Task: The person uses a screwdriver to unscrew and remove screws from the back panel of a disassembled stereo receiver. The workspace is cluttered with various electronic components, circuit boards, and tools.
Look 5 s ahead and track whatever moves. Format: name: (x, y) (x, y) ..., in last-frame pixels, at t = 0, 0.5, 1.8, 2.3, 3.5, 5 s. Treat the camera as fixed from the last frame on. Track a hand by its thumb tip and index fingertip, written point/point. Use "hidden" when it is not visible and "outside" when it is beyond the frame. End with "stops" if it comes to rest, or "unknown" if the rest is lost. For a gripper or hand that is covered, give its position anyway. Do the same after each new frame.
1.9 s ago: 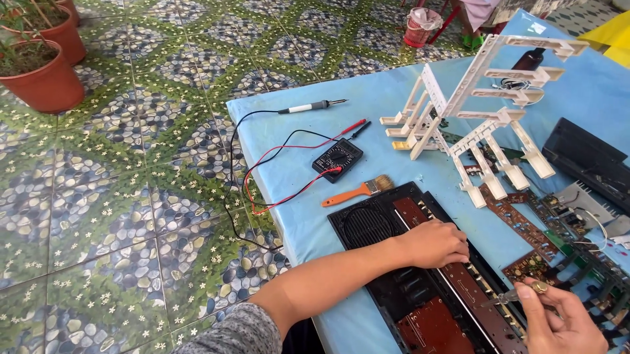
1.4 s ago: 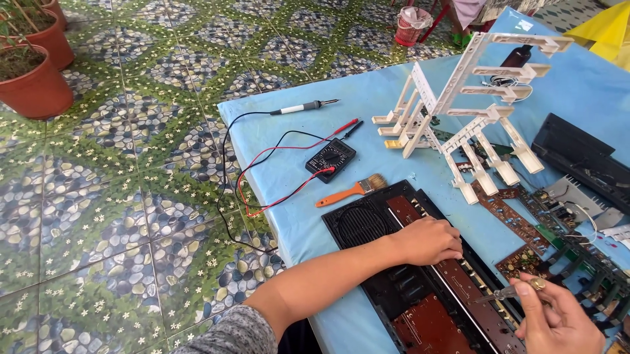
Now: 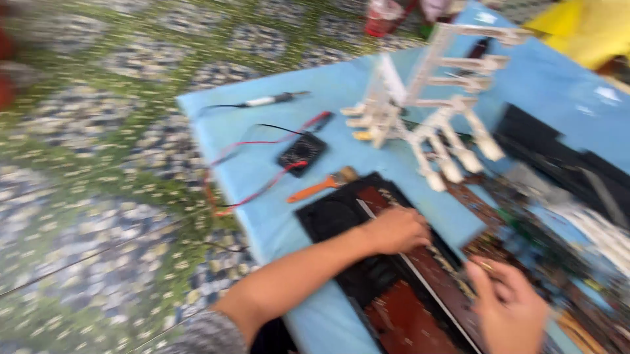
clear-handled tester screwdriver with brass cap: (474, 272) (500, 286) (491, 278) (471, 275) (497, 287) (493, 288)
left hand: (429, 244)/(426, 242) (434, 256)/(433, 253) (428, 251)/(435, 245) (434, 252)/(432, 249) (423, 252)/(431, 243) (427, 252)/(435, 244)
right hand: (472, 266)/(472, 261) (490, 287)/(496, 278) (490, 282)/(483, 272) (467, 279)/(472, 265) (497, 280)/(489, 267) (498, 284)/(494, 268)

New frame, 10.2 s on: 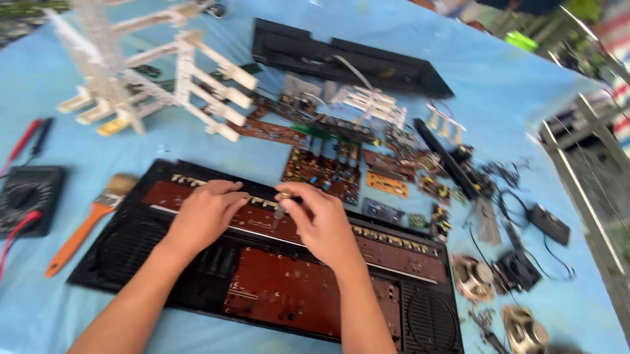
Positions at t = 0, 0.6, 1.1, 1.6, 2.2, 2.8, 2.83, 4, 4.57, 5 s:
clear-handled tester screwdriver with brass cap: (280, 209) (285, 211) (285, 208) (285, 206) (285, 205) (281, 207) (281, 208) (304, 215) (323, 203) (339, 203)
right hand: (284, 204)/(277, 194) (288, 201)/(282, 193) (291, 200)/(281, 191) (293, 199)/(283, 191) (289, 196)/(285, 186) (286, 202)/(282, 194) (287, 202)/(284, 195) (310, 210)/(308, 204) (331, 196)/(334, 189) (346, 194)/(347, 188)

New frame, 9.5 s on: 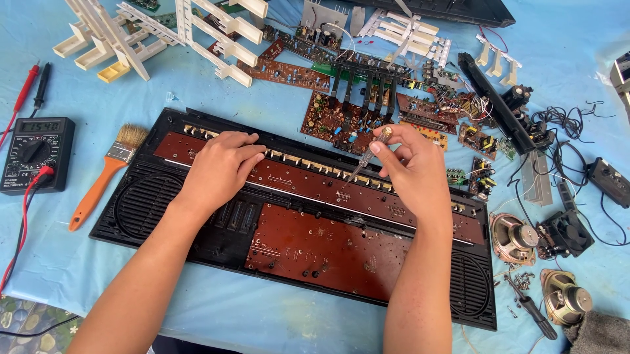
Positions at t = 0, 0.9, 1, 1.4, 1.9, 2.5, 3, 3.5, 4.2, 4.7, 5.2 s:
clear-handled tester screwdriver with brass cap: (366, 157) (373, 156) (373, 157) (370, 157) (368, 159) (365, 157) (359, 162) (353, 169) (383, 166) (378, 165) (377, 166)
right hand: (377, 148)/(376, 138) (384, 145)/(384, 135) (385, 145)/(384, 135) (382, 146)/(381, 136) (379, 146)/(378, 137) (377, 145)/(376, 136) (366, 152)/(365, 144) (364, 162)/(360, 154) (389, 156)/(392, 148) (384, 154)/(389, 149) (381, 156)/(387, 149)

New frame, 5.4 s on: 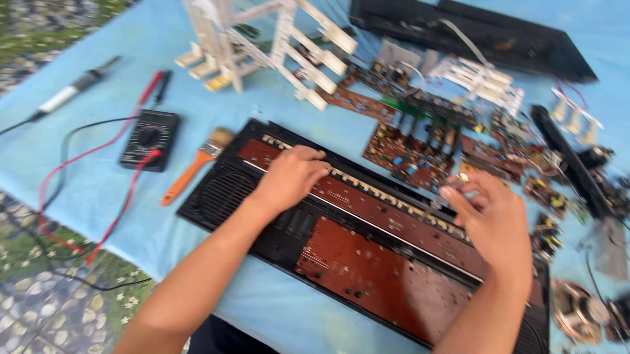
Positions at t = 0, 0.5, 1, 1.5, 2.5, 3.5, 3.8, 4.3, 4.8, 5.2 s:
right hand: (445, 191)/(452, 187) (443, 189)/(450, 190) (446, 189)/(452, 181) (450, 190)/(452, 182) (441, 193)/(459, 208) (446, 197)/(446, 178) (449, 196)/(452, 177) stops

